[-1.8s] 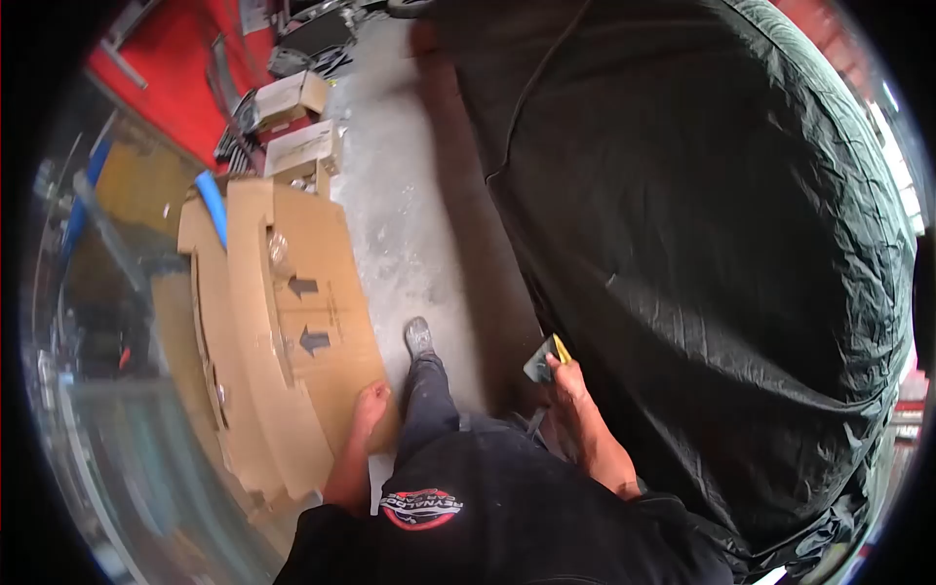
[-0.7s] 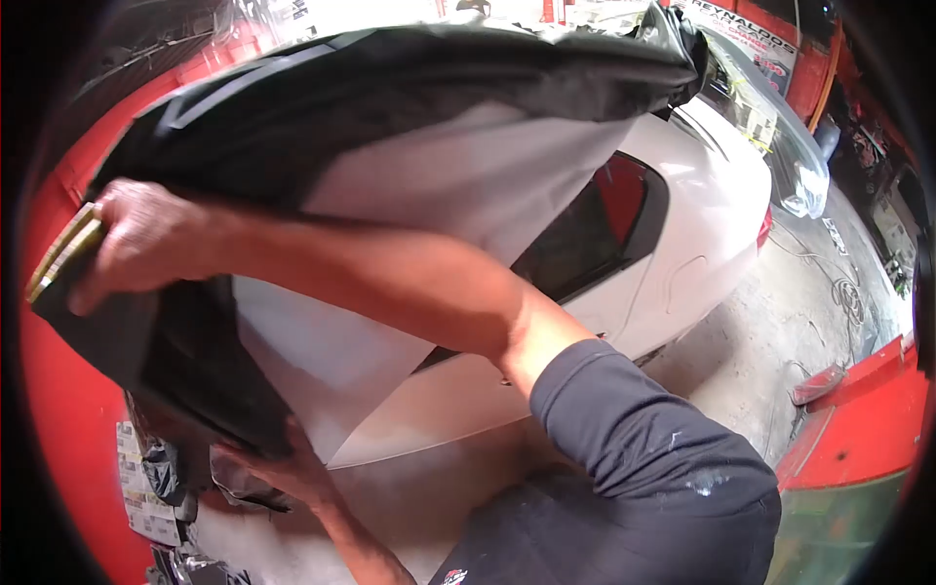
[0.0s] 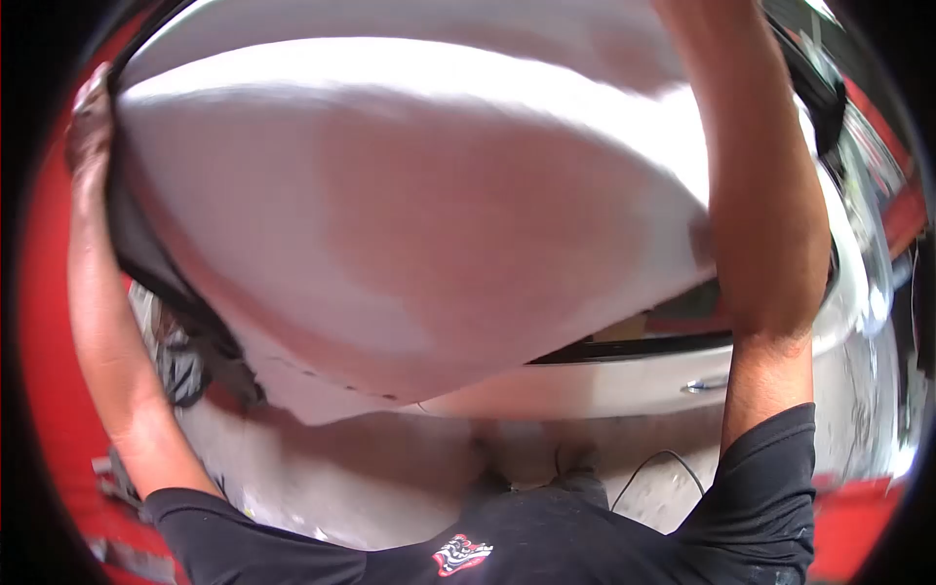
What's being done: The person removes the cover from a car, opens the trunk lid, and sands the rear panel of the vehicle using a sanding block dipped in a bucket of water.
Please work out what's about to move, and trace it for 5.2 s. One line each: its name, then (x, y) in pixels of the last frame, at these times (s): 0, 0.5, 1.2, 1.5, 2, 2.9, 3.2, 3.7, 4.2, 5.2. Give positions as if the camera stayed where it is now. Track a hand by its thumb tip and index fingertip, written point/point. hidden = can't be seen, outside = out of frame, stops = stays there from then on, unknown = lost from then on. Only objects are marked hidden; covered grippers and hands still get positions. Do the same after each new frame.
yellow sanding block with grey sandpaper: (866, 246) (844, 322) (479, 458) (462, 480) (423, 475) (447, 490) (450, 497) (439, 499) (409, 480) (415, 434)
black car cover with grey lining: (409, 205) (366, 211) (295, 302) (280, 291) (271, 258) (341, 204) (352, 199) (291, 242) (291, 242) hidden
white front car door: (354, 373) (354, 373) (354, 373) (354, 373) (354, 373) (354, 373) (354, 373) (361, 366) (317, 386) (230, 501)
right hand: outside (864, 325)/(860, 289) (476, 455)/(476, 437) (457, 478)/(461, 472) (417, 472)/(428, 461) (442, 486)/(450, 474) (445, 493)/(450, 486) (436, 494)/(440, 488) (406, 482)/(404, 469) (412, 439)/(403, 425)

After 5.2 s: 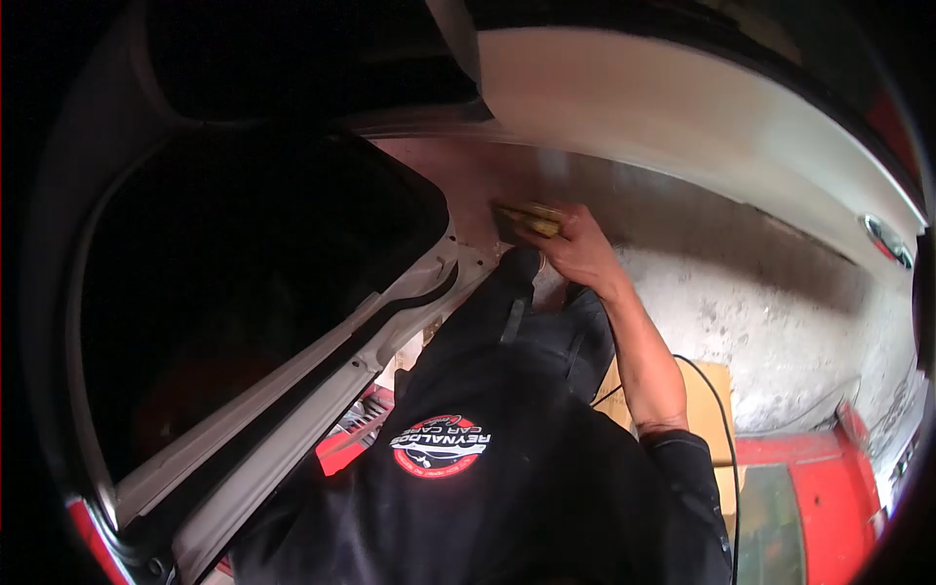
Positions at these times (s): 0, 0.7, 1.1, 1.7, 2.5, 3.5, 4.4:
yellow sanding block with grey sandpaper: (526, 221) (621, 228) (609, 218) (616, 221) (573, 186) (625, 224) (678, 238)
white front car door: (278, 351) (351, 353) (363, 300) stops
left hand: (463, 315)/(455, 296) (423, 329)/(417, 329) (483, 254)/(482, 252) (430, 123)/(437, 124) (432, 75)/(428, 72) (476, 158)/(471, 152) (523, 148)/(533, 136)
right hand: (521, 230)/(505, 204) (616, 233)/(611, 224) (605, 219)/(608, 218) (617, 216)/(624, 223) (564, 179)/(576, 193) (621, 218)/(624, 221) (674, 231)/(676, 242)

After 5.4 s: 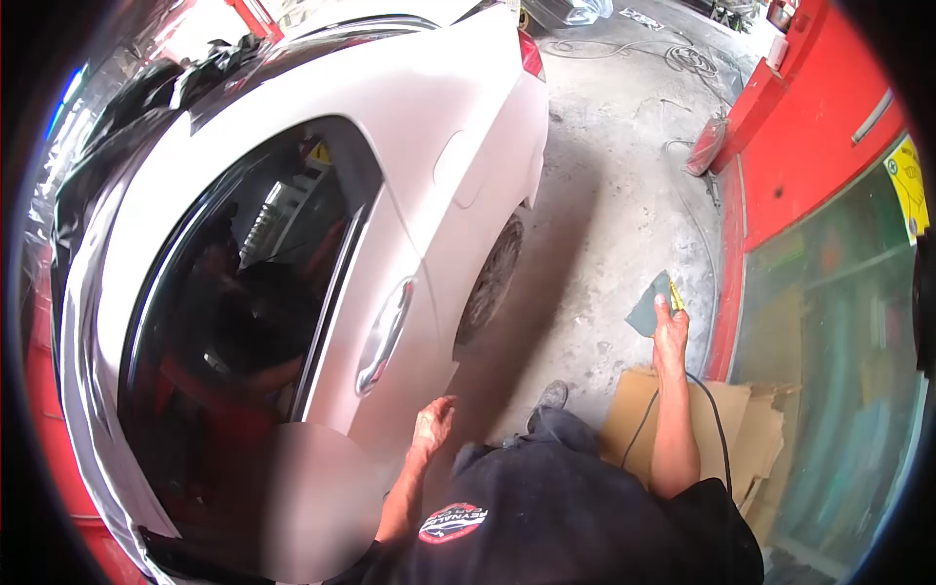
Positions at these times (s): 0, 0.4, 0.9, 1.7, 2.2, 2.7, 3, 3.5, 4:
yellow sanding block with grey sandpaper: (657, 304) (735, 176) (779, 182) (677, 68) (641, 44) (575, 17) (567, 9) outside outside
white car trunk lid: (424, 12) (424, 12) (424, 12) (424, 12) (432, 6) (437, 3) outside (326, 1) (249, 12)
left hand: (452, 410)/(453, 399) (534, 293)/(536, 284) (583, 110)/(587, 106) outside outside outside outside outside outside
right hand: (660, 296)/(658, 303) (736, 166)/(736, 166) (775, 181)/(781, 186) (675, 67)/(680, 75) (638, 39)/(643, 45) (572, 12)/(575, 18) (564, 5)/(565, 10) outside outside

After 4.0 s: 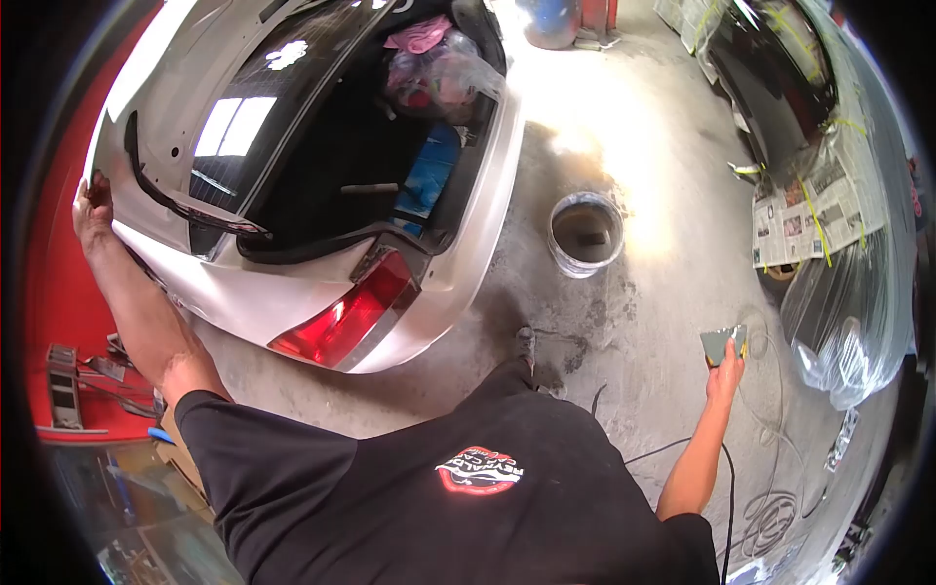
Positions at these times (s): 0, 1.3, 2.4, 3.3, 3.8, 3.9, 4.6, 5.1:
yellow sanding block with grey sandpaper: (724, 344) (714, 221) (676, 203) (645, 166) (641, 108) (639, 97) (746, 214) (713, 191)
white car trunk lid: (168, 80) (148, 93) (226, 70) (226, 70) (190, 42) (184, 42) (211, 27) (255, 1)
clear plastic bag of clothes: (439, 80) (439, 80) (459, 63) (444, 79) stops
left hand: (87, 180)/(93, 172) (72, 165)/(79, 173) (468, 89)/(471, 88) (423, 38)/(423, 34) unknown
right hand: (732, 339)/(728, 335) (719, 212)/(715, 214) (679, 194)/(680, 204) (647, 158)/(648, 165) (637, 99)/(639, 106) (641, 95)/(646, 102) (746, 209)/(749, 209) (714, 190)/(715, 191)

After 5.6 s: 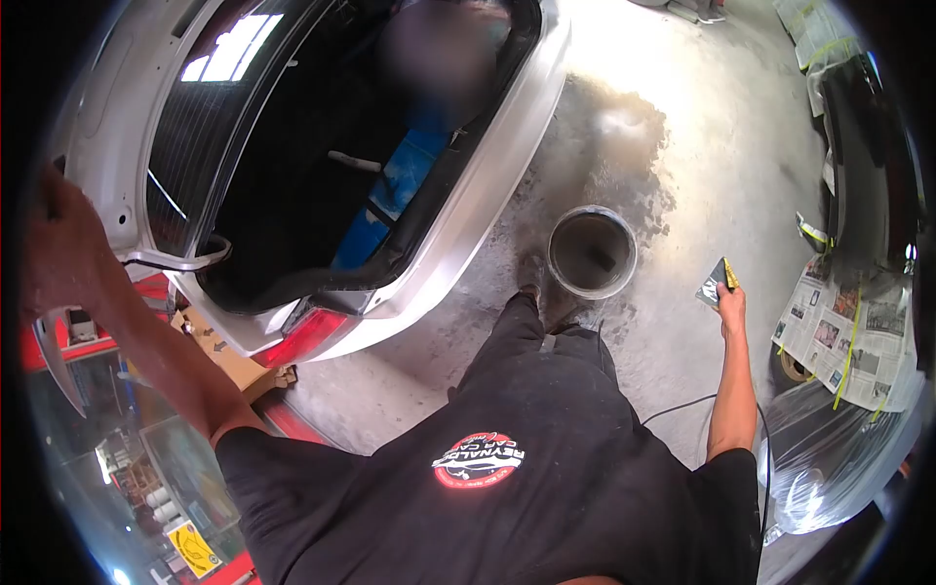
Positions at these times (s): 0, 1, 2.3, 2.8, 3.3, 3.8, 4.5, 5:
yellow sanding block with grey sandpaper: (718, 282) (714, 268) (686, 237) (671, 195) (608, 240) (597, 253) (577, 256) (552, 128)
white car trunk lid: (110, 102) (256, 37) stops
right hand: (718, 282)/(717, 283) (719, 261)/(719, 260) (684, 229)/(687, 217) (668, 188)/(670, 189) (609, 235)/(611, 247) (597, 257)/(595, 251) (574, 254)/(573, 256) (552, 135)/(554, 118)

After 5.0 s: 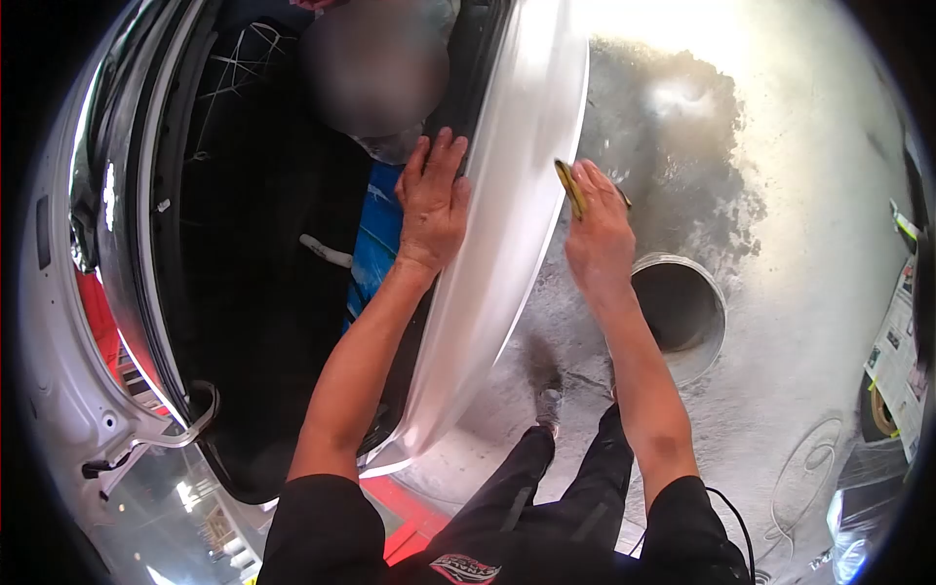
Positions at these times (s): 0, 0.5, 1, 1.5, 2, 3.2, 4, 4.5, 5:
yellow sanding block with grey sandpaper: (576, 187) (524, 243) (538, 154) (538, 149) (527, 135) (541, 135) (560, 58) (555, 99) (548, 109)
right hand: (577, 200)/(574, 164) (507, 280)/(482, 236) (508, 181)/(486, 138) (512, 183)/(489, 146) (522, 177)/(489, 140) (518, 170)/(499, 127) (554, 88)/(525, 60) (542, 124)/(516, 87) (542, 148)/(515, 104)

